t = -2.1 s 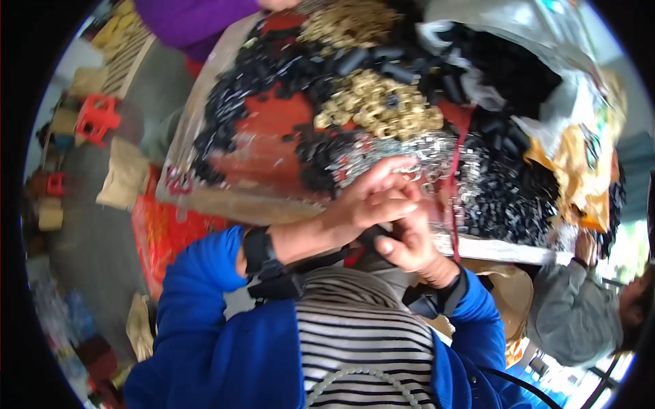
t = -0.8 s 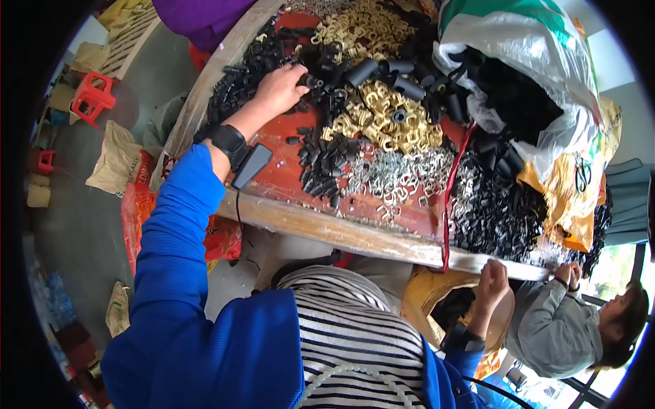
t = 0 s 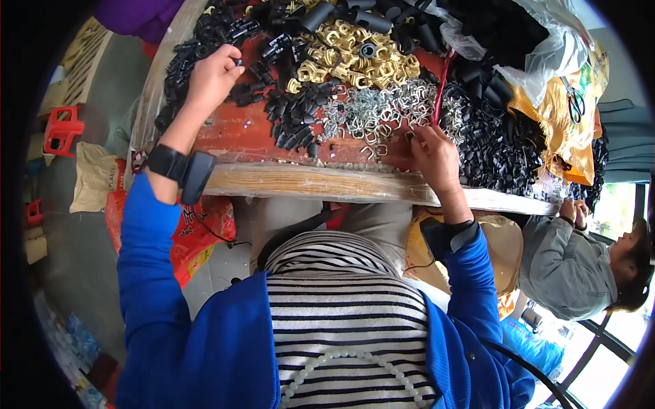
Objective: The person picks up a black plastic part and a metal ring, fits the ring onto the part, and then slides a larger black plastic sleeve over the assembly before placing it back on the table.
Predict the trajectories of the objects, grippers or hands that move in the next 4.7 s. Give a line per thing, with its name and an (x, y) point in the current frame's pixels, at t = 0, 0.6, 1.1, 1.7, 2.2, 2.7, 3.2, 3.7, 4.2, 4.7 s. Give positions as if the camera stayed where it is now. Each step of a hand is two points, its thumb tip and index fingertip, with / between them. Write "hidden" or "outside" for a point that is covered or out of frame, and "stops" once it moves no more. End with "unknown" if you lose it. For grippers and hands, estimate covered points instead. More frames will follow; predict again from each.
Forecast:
black plastic part with stem: (235, 62) (241, 92) (224, 86) (326, 121) (355, 130) (342, 119) (336, 125) (320, 110) (322, 116) (314, 108)
small silver metal ring clip: hidden hidden (406, 136) (406, 136) (373, 130) (361, 122) (361, 128) (345, 110) (344, 116) (334, 104)
left hand: (239, 73)/(235, 59) (245, 95)/(242, 88) (216, 86)/(217, 85) (315, 103)/(325, 112) (371, 139)/(371, 137) (360, 128)/(361, 125) (358, 133)/(355, 132) (341, 116)/(337, 113) (340, 114)/(338, 120) (331, 110)/(329, 115)
right hand: (415, 142)/(416, 134) (416, 139)/(417, 132) (421, 152)/(422, 143) (416, 143)/(413, 140) (380, 135)/(375, 123) (371, 124)/(364, 111) (365, 138)/(361, 122) (349, 117)/(349, 111) (347, 125)/(347, 119) (342, 109)/(347, 106)

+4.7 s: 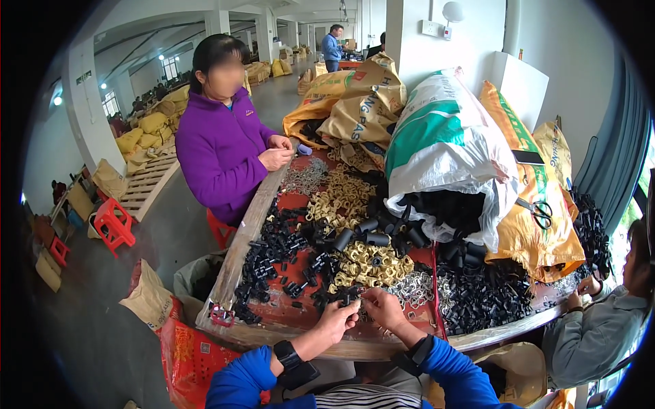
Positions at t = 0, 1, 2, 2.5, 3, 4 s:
black plastic part with stem: (348, 302) (359, 324) (375, 330) (380, 333) (386, 329) (382, 318)
left hand: (359, 303)/(358, 306) (365, 311)/(367, 314) (373, 324)/(380, 326) (378, 328)/(385, 329) (380, 326)/(388, 329) (375, 317)/(384, 319)
right hand: (366, 301)/(370, 299) (374, 318)/(375, 313) (381, 336)/(381, 332) (386, 337)/(385, 333) (397, 330)/(397, 325) (421, 302)/(416, 307)

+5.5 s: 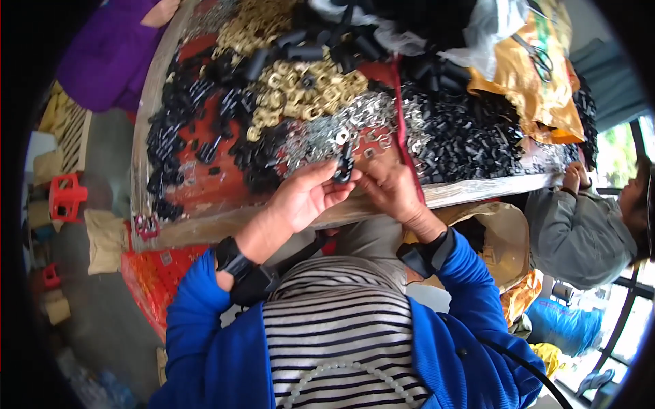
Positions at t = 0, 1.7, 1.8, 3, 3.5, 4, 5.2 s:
black plastic part with stem: (345, 165) (350, 178) (351, 180) hidden (337, 180) (334, 180) (284, 179)
left hand: (326, 162)/(343, 164) (344, 184)/(354, 187) (344, 186)/(355, 189) unknown
right hand: (358, 180)/(357, 169) (355, 191)/(362, 178) (354, 191)/(362, 177) (435, 154)/(449, 145) (449, 159)/(455, 156) (446, 151)/(448, 150) (313, 121)/(316, 111)

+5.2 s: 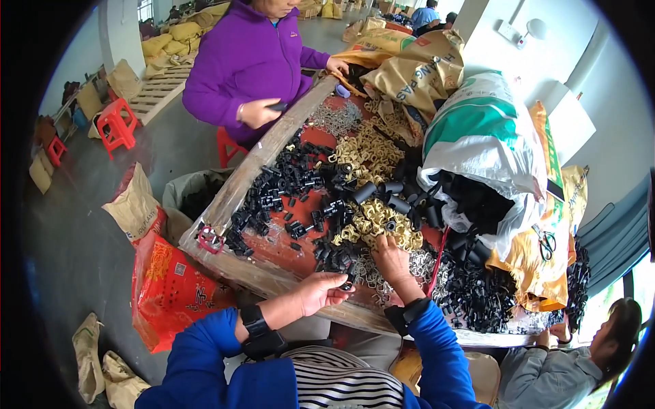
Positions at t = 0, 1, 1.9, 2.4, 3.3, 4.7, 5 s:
black plastic part with stem: (348, 282) (352, 263) (364, 267) (364, 276) (368, 276) (371, 295) (370, 297)
gold ring piece: hidden (375, 239) (371, 272) (373, 284) (372, 287) (381, 295) (377, 296)
left hand: (343, 276)/(349, 281) (347, 256)/(352, 260) (356, 262)/(362, 265) (357, 267)/(365, 270) (363, 274)/(368, 277) (371, 286)/(376, 288) (369, 289)/(375, 291)
right hand: (376, 251)/(382, 245) (373, 246)/(375, 242) (376, 270)/(373, 268) (375, 286)/(377, 280) (369, 295)/(367, 288) (381, 293)/(381, 285) (376, 298)/(376, 290)

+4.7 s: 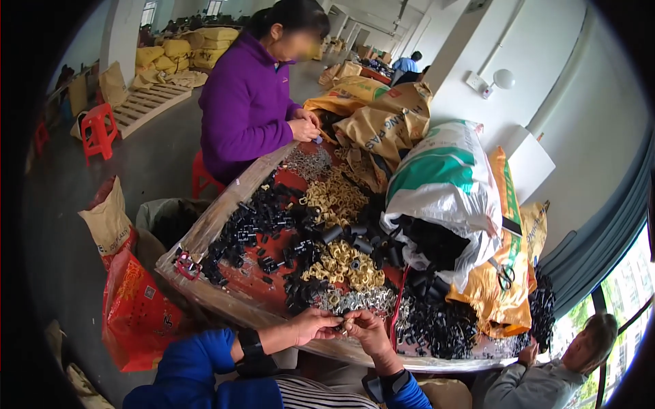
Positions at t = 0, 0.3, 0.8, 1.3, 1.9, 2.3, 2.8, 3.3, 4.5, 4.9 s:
black plastic part with stem: (339, 326) (338, 327) (346, 324) (349, 320) (344, 324) (345, 323) (351, 330) (339, 328) (350, 331) (340, 329)
gold ring piece: (348, 325) (345, 325) (354, 320) (358, 319) (351, 328) (352, 330) (359, 335) (356, 325) (351, 330) (339, 329)
right hand: (348, 323)/(347, 316) (344, 327)/(343, 320) (361, 316)/(358, 312) (368, 315)/(361, 309) (352, 327)/(351, 322) (353, 326)/(358, 325) (361, 331)/(361, 331) (359, 322)/(360, 325) (354, 326)/(353, 329) (368, 331)/(379, 329)

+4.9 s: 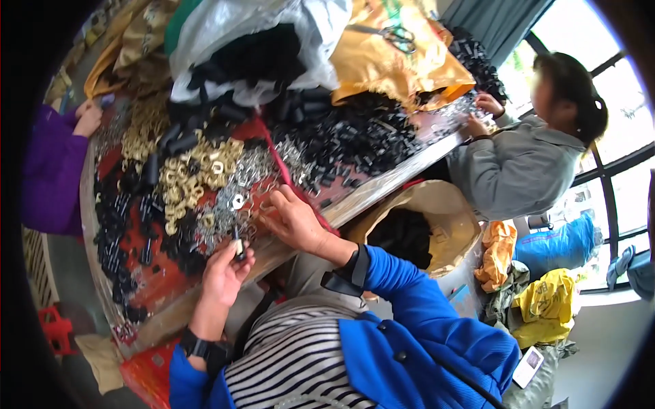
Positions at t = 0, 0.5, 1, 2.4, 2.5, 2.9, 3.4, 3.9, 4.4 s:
black plastic part with stem: (238, 245) (238, 248) (230, 251) (238, 131) (266, 125) (322, 102) (304, 49) (295, 29) (291, 32)
gold ring piece: (238, 246) (240, 249) (231, 253) (243, 139) (272, 123) (325, 107) (309, 52) (300, 32) (296, 34)
red ribbon: (283, 172) (285, 170) (305, 169) (331, 135) (340, 127) (371, 115) (367, 87) (326, 59) (308, 87)
left hand: (230, 246)/(241, 242) (230, 251)/(242, 245) (222, 255)/(237, 250) (235, 133)/(247, 133) (269, 124)/(273, 120) (327, 108)/(322, 97) (312, 59)/(304, 52) (300, 32)/(292, 32) (295, 36)/(287, 41)
right hand: (266, 219)/(274, 207) (308, 205)/(312, 198) (349, 224)/(345, 219) (409, 86)/(407, 85) (420, 88)/(418, 90) (432, 101)/(429, 107) (446, 81)/(441, 80) (387, 24)/(383, 26) (312, 89)/(303, 79)

